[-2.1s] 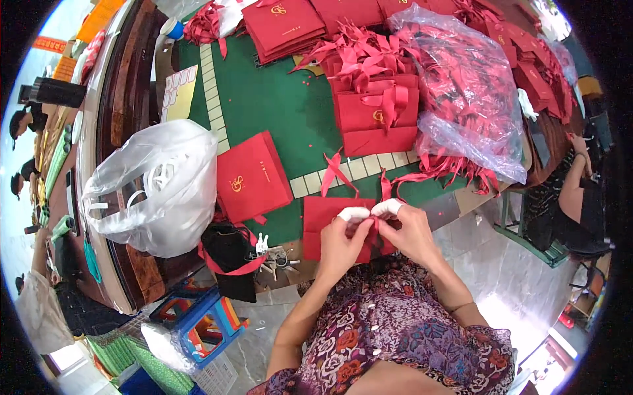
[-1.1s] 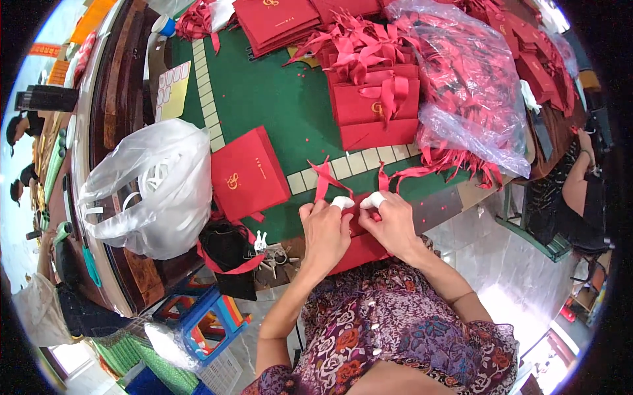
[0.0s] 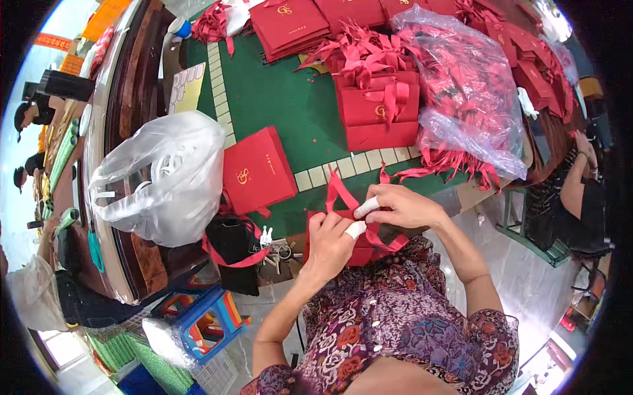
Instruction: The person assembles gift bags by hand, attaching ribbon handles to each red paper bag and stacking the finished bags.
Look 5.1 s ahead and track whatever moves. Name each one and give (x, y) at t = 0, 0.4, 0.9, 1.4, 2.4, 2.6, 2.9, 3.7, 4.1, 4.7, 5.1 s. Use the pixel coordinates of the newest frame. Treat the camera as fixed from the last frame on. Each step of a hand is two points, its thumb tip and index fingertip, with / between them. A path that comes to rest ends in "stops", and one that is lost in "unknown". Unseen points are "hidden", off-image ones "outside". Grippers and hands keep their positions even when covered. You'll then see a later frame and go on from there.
red paper gift bag: (354, 240) (360, 244) (346, 221) (329, 220) (329, 220) (328, 222) (340, 229) (350, 227) (358, 222) (361, 214) (362, 213)
red ribbon handle: (384, 241) (368, 213) (376, 227) (368, 209) (335, 227) (338, 218) (374, 202) (374, 202) (373, 202) (372, 193) (373, 193)
left hand: (358, 234)/(360, 225) (363, 238)/(364, 231) (347, 197)/(339, 188) (353, 237)/(355, 220) (326, 233)/(312, 219) (316, 219)/(298, 201) (327, 223)/(318, 204) (324, 218)/(323, 211) (326, 212)/(327, 206) (332, 214)/(328, 207) (332, 218)/(327, 209)
right hand: (369, 219)/(360, 213) (366, 191)/(365, 190) (386, 237)/(391, 223) (372, 228)/(377, 228) (339, 231)/(337, 223) (342, 220)/(341, 214) (344, 217)/(347, 212) (338, 220)/(345, 216) (336, 222)/(343, 219) (340, 219)/(348, 216) (338, 218)/(346, 214)

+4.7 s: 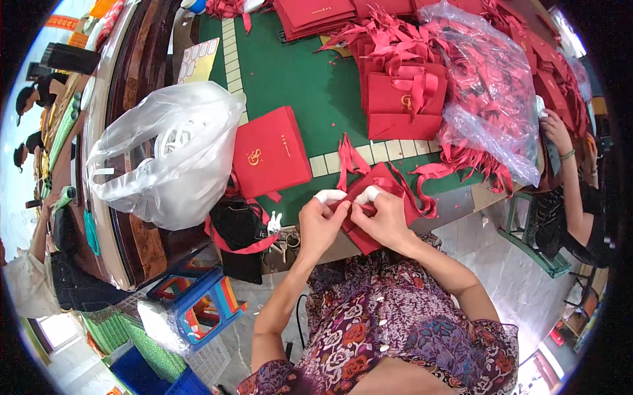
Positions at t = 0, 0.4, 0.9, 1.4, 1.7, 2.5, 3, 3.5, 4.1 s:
red paper gift bag: (378, 205) (379, 205) (377, 207) (379, 233) (378, 227) (376, 230) (376, 231) (379, 234) (374, 224)
red ribbon handle: (388, 185) (389, 184) (390, 183) (379, 222) (380, 223) (360, 180) (361, 175) (365, 177) (378, 167)
left hand: (344, 204)/(340, 196) (344, 208)/(340, 198) (343, 208)/(342, 198) (356, 216)/(351, 210) (355, 219)/(350, 214) (357, 187)/(341, 177) (356, 188)/(350, 180) (363, 190)/(359, 185) (363, 229)/(345, 197)
right hand: (353, 209)/(362, 206) (351, 208)/(360, 204) (355, 209)/(358, 200) (360, 204)/(365, 202) (357, 213)/(358, 207) (370, 175)/(380, 171) (374, 182)/(373, 172) (369, 187)/(364, 184) (379, 136)/(378, 134)

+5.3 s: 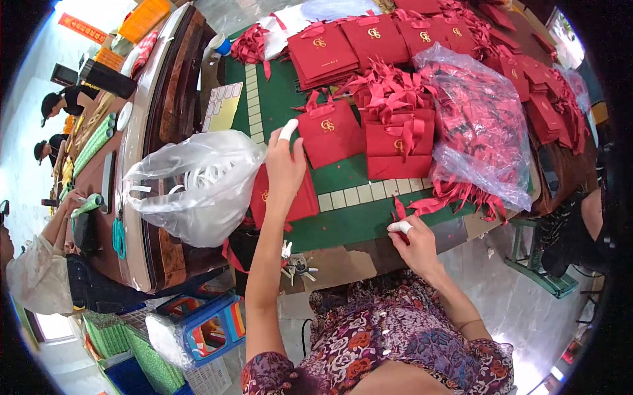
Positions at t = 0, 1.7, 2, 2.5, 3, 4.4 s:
red paper gift bag: (280, 193) (372, 252) (374, 254) (376, 255) (378, 253) (371, 250)
red ribbon handle: (400, 209) (424, 203) (420, 209) (415, 211) (411, 212) (408, 242)
left hand: (301, 140)/(289, 123) (375, 247)/(358, 218) (372, 247)/(362, 225) (372, 243)/(372, 226) (373, 239)/(374, 225) (376, 235)/(372, 228)
right hand: (393, 235)/(394, 229) (401, 210)/(404, 204) (395, 230)/(396, 223) (386, 237)/(389, 231) (381, 238)/(386, 231) (393, 194)/(394, 191)

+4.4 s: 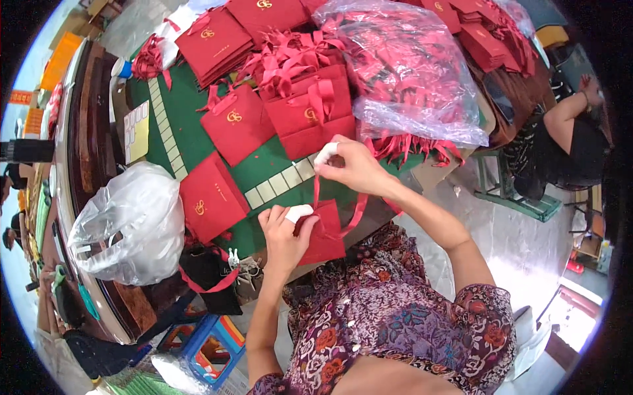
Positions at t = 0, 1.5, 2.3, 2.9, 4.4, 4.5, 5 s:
red ribbon handle: (354, 215) (329, 193) (308, 217) (306, 218) (326, 243) (324, 243) (325, 251)
left hand: (317, 217)/(310, 211) (318, 211)/(318, 199) (341, 235)/(342, 229) (345, 249)/(345, 243) (292, 226)/(294, 222) stops
right hand: (322, 169)/(323, 164) (353, 204)/(342, 200) (347, 236)/(343, 231) (345, 242)/(340, 239) (307, 226)/(310, 221) (307, 227)/(308, 222) (308, 233)/(307, 225)

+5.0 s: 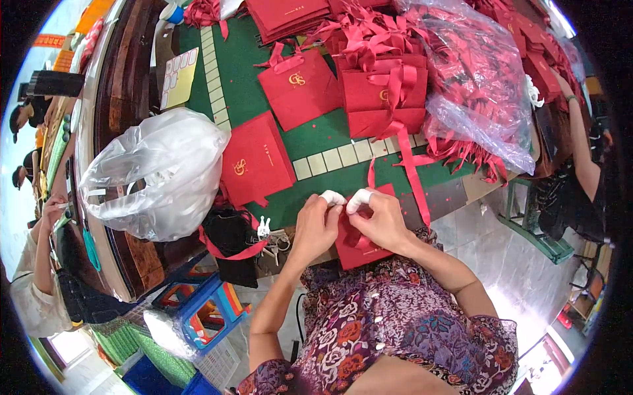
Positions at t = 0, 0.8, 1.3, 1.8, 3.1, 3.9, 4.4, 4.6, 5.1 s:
red paper gift bag: (362, 229) (377, 228) (374, 231) (374, 228) (371, 222) (359, 224) (326, 207) (339, 210) (356, 215)
red ribbon handle: (364, 239) (371, 226) (371, 221) (374, 222) (366, 199) (371, 158) (334, 156) (346, 154) (342, 153)
red ribbon handle: (412, 173) (412, 173) (412, 173) (412, 173) (412, 173) (412, 173) (417, 174) (426, 174) (420, 160)
left hand: (338, 207)/(339, 202) (358, 215)/(346, 202) (353, 214)/(350, 208) (354, 213)/(348, 207) (356, 175)/(351, 167) (344, 235)/(330, 204) (329, 236)/(325, 219) (370, 240)/(365, 218) (353, 199)/(348, 174)
right hand: (351, 216)/(353, 208) (358, 198)/(360, 193) (353, 203)/(360, 208) (352, 204)/(354, 201) (365, 171)/(360, 168) (387, 130)/(384, 127) (427, 228)/(424, 226) (417, 228)/(417, 221) (377, 197)/(379, 190)

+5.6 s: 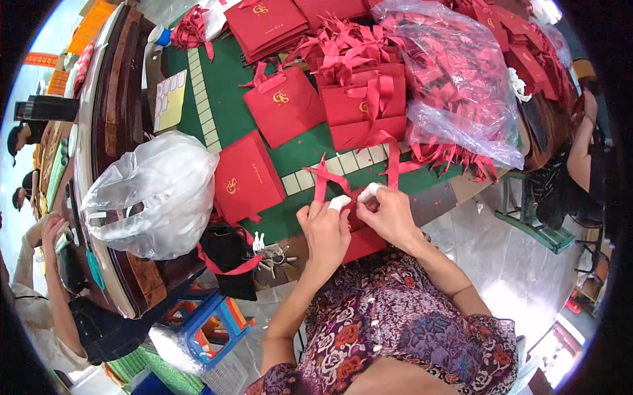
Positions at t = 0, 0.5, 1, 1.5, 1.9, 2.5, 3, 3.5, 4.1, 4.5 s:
red ribbon handle: (326, 178) (326, 179) (331, 184) (339, 187) (343, 188) (333, 172) (335, 178) (332, 182) (333, 179) (333, 176)
red ribbon handle: (394, 164) (390, 165) (390, 162) (390, 161) (395, 164) (370, 203) (345, 213) (348, 209) (354, 208) (354, 206)
left hand: (347, 213)/(346, 201) (347, 212)/(348, 202) (360, 217)/(352, 207) (359, 230)/(361, 224) (359, 231)/(361, 226) (349, 211)/(338, 204) (322, 226)/(314, 211) (323, 226)/(315, 220) (319, 221)/(317, 219) (321, 220)/(319, 217)
right hand: (360, 205)/(364, 199) (357, 207)/(364, 202) (373, 195)/(373, 189) (373, 212)/(369, 204) (367, 218)/(362, 214) (364, 157)/(366, 152) (360, 217)/(358, 206) (341, 226)/(344, 219) (338, 231)/(341, 225) (337, 229)/(340, 223)

